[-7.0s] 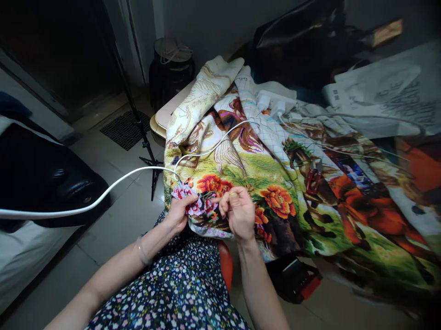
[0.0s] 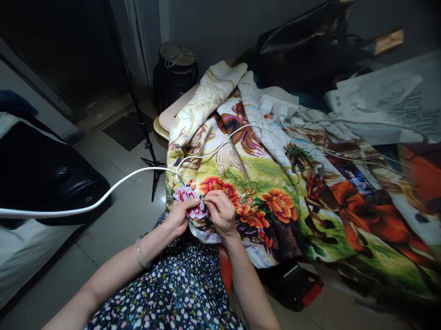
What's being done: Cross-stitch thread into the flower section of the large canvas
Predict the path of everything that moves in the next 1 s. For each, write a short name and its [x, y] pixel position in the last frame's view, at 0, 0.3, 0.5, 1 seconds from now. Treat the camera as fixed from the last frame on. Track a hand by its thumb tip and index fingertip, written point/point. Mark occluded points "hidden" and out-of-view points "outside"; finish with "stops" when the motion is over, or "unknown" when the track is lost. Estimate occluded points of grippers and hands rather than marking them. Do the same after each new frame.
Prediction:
needle with thread: [203, 199] [238, 199] [216, 204] [205, 202]
right hand: [208, 201]/[205, 202] [247, 198]/[243, 203] [217, 201]/[215, 205] [210, 205]/[202, 202]

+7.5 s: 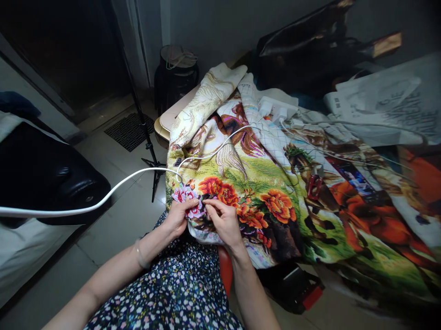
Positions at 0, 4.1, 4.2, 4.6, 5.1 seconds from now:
needle with thread: [204, 203] hidden hidden [205, 207] [213, 219]

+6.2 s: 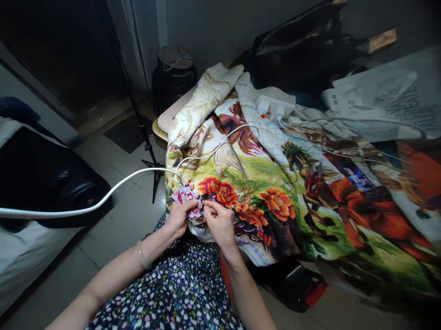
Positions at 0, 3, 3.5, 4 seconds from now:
left hand: [200, 200]/[197, 193] [204, 202]/[202, 195] [214, 190]/[211, 189] [211, 187]/[210, 187]
right hand: [206, 206]/[200, 204] [215, 226]/[210, 223] [212, 202]/[209, 200] [209, 200]/[207, 200]

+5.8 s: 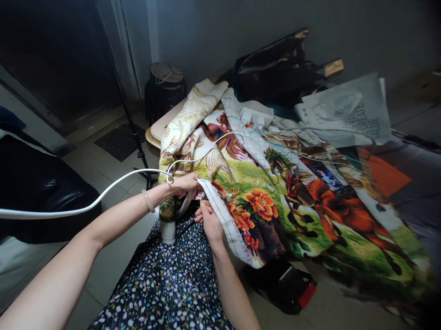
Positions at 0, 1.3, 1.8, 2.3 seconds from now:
needle with thread: [201, 201] [199, 200] [200, 196] [215, 186]
right hand: [201, 199]/[199, 204] [200, 198]/[198, 204] [200, 197]/[198, 196] [220, 177]/[221, 183]

